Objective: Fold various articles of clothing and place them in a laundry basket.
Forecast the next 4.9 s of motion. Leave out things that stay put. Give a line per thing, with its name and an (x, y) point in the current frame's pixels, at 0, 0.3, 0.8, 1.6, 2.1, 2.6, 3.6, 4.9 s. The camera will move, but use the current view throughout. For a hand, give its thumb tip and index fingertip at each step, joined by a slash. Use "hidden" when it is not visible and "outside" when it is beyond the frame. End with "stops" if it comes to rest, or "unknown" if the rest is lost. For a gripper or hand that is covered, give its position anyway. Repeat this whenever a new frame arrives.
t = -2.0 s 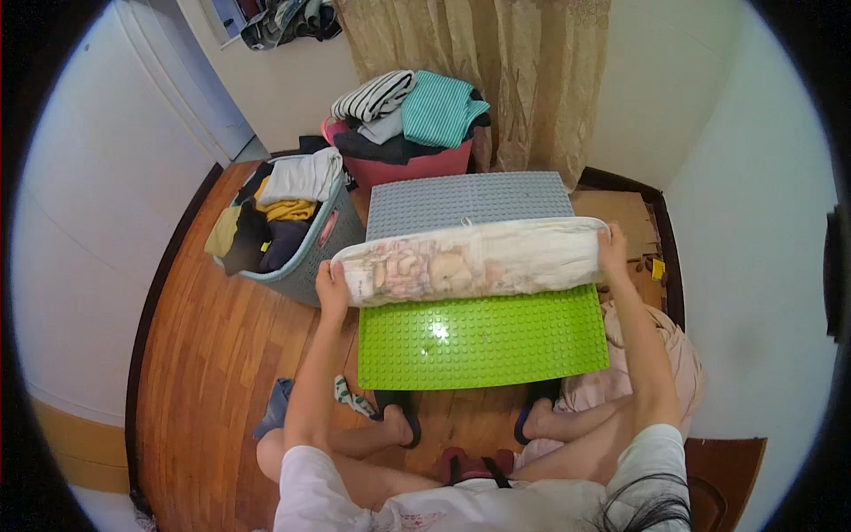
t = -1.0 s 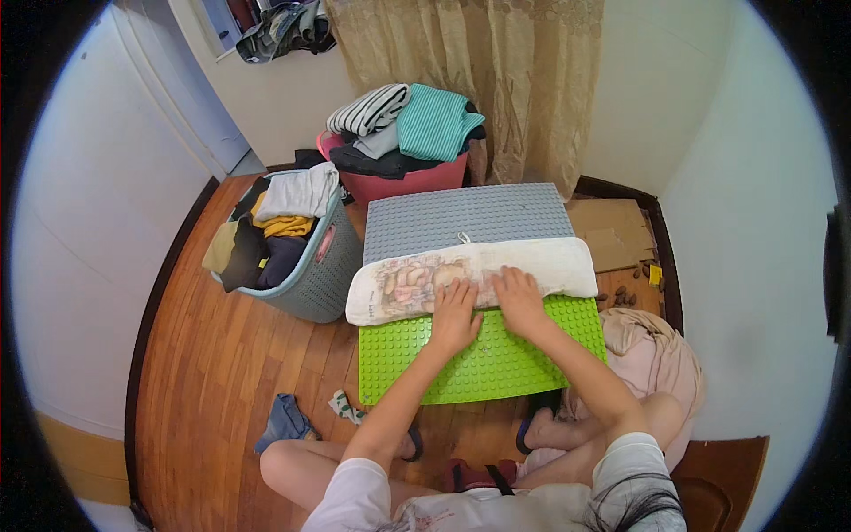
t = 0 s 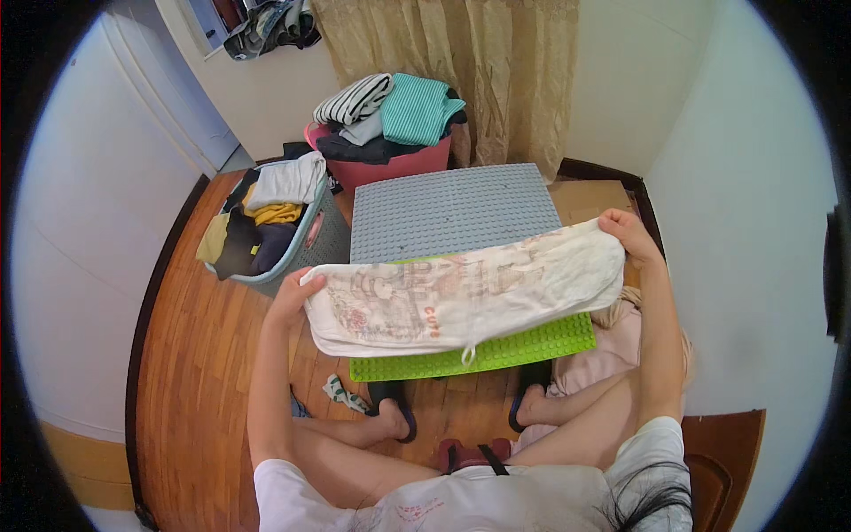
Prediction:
white cartoon-print garment: (465, 295) (468, 312) (448, 316) (465, 311) (467, 301) (410, 307) (274, 235) (268, 232)
ripped blue jeans: (298, 406) (298, 406) (298, 406) (298, 406) (298, 406) (298, 406) (298, 406) (269, 399)
left hand: (328, 278)/(333, 275) (348, 305)/(352, 304) (354, 307)/(358, 304) (433, 270)/(435, 272) (516, 324)/(497, 290) (393, 296)/(388, 277) (303, 225)/(289, 214) (256, 388)/(254, 380)
right hand: (600, 220)/(598, 226) (578, 268)/(578, 273) (531, 267)/(534, 257) (496, 300)/(493, 290) (505, 296)/(509, 290) (464, 290)/(466, 281) (464, 330)/(463, 315) (460, 321)/(458, 308)

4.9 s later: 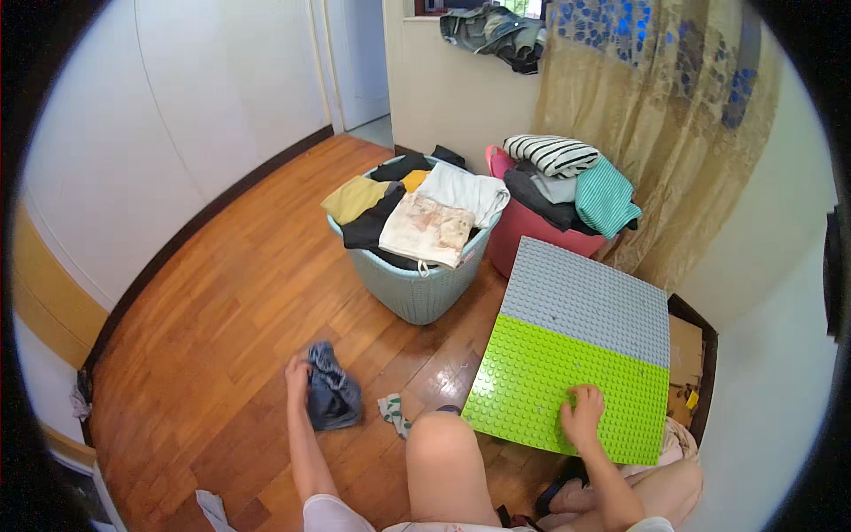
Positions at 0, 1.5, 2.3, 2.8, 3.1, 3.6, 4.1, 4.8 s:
ripped blue jeans: (331, 390) (693, 255) (687, 327) (581, 375) (585, 378) (587, 366) (580, 376) (584, 378)
left hand: (310, 365)/(310, 356) (540, 371)/(539, 349) (472, 371)/(474, 351) (451, 347)/(437, 347) (460, 358)/(450, 370) (446, 292)/(441, 301) (457, 349)/(469, 360) (480, 333)/(474, 330)

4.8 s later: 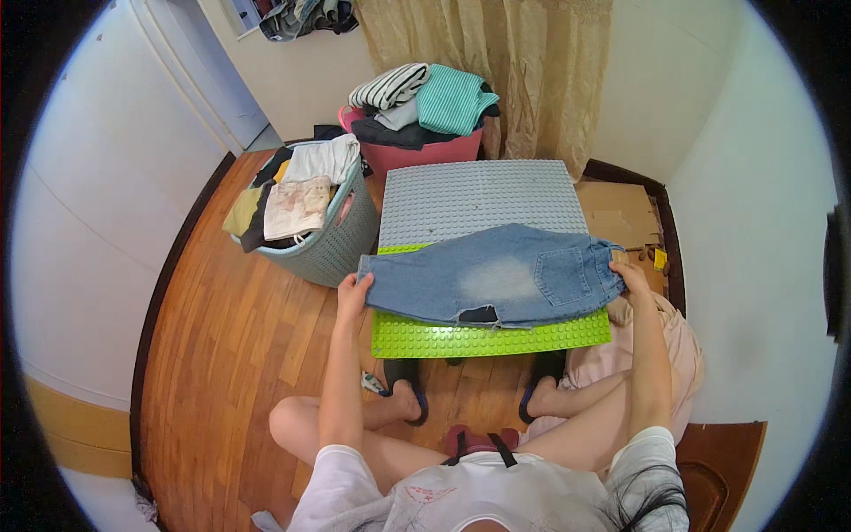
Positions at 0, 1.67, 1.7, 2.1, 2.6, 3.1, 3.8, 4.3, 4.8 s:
ripped blue jeans: (492, 277) (506, 274) (503, 273) (496, 276) (508, 275) (372, 139) (277, 163) stops
pale sock with green dots: (372, 383) (372, 383) (372, 383) (372, 383) (372, 383) (372, 383) (372, 383) (356, 378) (196, 213)
left hand: (375, 273)/(373, 273) (546, 341)/(531, 331) (544, 341)/(529, 330) (466, 275)/(446, 271) (483, 269)/(469, 275) (339, 128)/(327, 123) (307, 304)/(309, 303) (383, 380)/(376, 384) (245, 229)/(233, 223)
right hand: (613, 266)/(613, 264) (452, 297)/(465, 269) (448, 298)/(461, 271) (495, 273)/(503, 246) (515, 263)/(515, 254) (526, 272)/(529, 262) (528, 283)/(533, 267) stops

